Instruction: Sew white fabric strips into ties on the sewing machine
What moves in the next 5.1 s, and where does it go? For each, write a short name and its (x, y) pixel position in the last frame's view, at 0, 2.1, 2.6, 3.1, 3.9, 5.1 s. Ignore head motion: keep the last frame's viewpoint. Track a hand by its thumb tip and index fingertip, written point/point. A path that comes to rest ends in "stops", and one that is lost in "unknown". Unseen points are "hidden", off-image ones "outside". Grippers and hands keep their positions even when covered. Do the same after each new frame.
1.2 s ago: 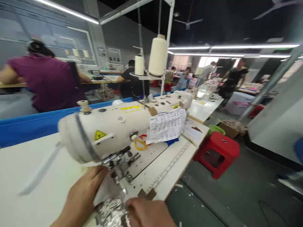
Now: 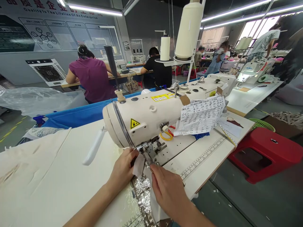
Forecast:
white fabric strip: (147, 175) (145, 172) (155, 180) (158, 193) (152, 197) (140, 181)
wooden-handled awl: (152, 164) hidden hidden hidden (162, 176) (150, 180)
left hand: (139, 157)/(140, 158) (136, 171)/(145, 159) (136, 166)/(145, 159) (135, 167)/(144, 159) (137, 170)/(145, 163) (136, 159)/(140, 157)

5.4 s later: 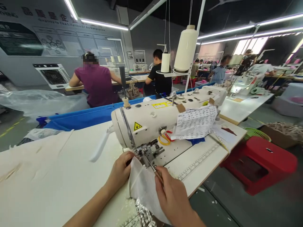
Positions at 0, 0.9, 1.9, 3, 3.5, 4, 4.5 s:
white fabric strip: (143, 184) (139, 183) (140, 183) (146, 188) (148, 188) (150, 188) (149, 191)
wooden-handled awl: (157, 175) (149, 166) (148, 167) hidden hidden (155, 190) (155, 184)
left hand: (136, 157)/(138, 161) (136, 158)/(138, 161) (136, 157)/(134, 162) (137, 178)/(144, 166) unknown
right hand: (157, 177)/(154, 169) (152, 176)/(147, 168) (151, 177)/(148, 167) unknown

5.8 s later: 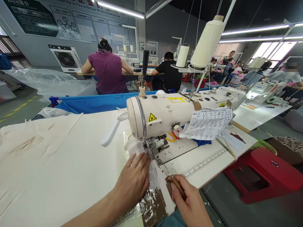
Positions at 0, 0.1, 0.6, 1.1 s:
right hand: (171, 181)/(167, 186) (172, 181)/(166, 183) (173, 180)/(168, 179) (173, 180)/(169, 180)

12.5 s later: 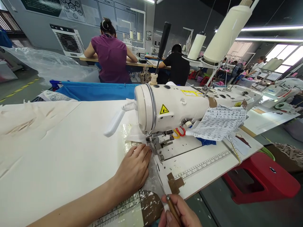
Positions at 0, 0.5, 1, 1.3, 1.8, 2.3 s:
white fabric strip: (153, 177) (154, 176) (142, 164) (153, 163) (149, 159) (149, 160)
wooden-handled awl: hidden hidden (145, 198) (163, 165) (156, 158) (155, 157)
left hand: (147, 164)/(151, 152) (145, 156)/(149, 148) (142, 147)/(146, 148) (145, 149)/(147, 150) (145, 148)/(146, 149) (145, 147)/(147, 148)

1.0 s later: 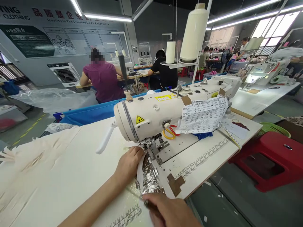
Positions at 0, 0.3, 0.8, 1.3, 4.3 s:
white fabric strip: (141, 172) (151, 169) (148, 165) (148, 166) (159, 189)
wooden-handled awl: (146, 202) (162, 168) (154, 162) (154, 162) (174, 192)
right hand: (151, 216)/(140, 199) (164, 174)/(159, 163) (157, 172)/(151, 163) (157, 171)/(152, 162) (167, 191)/(163, 190)

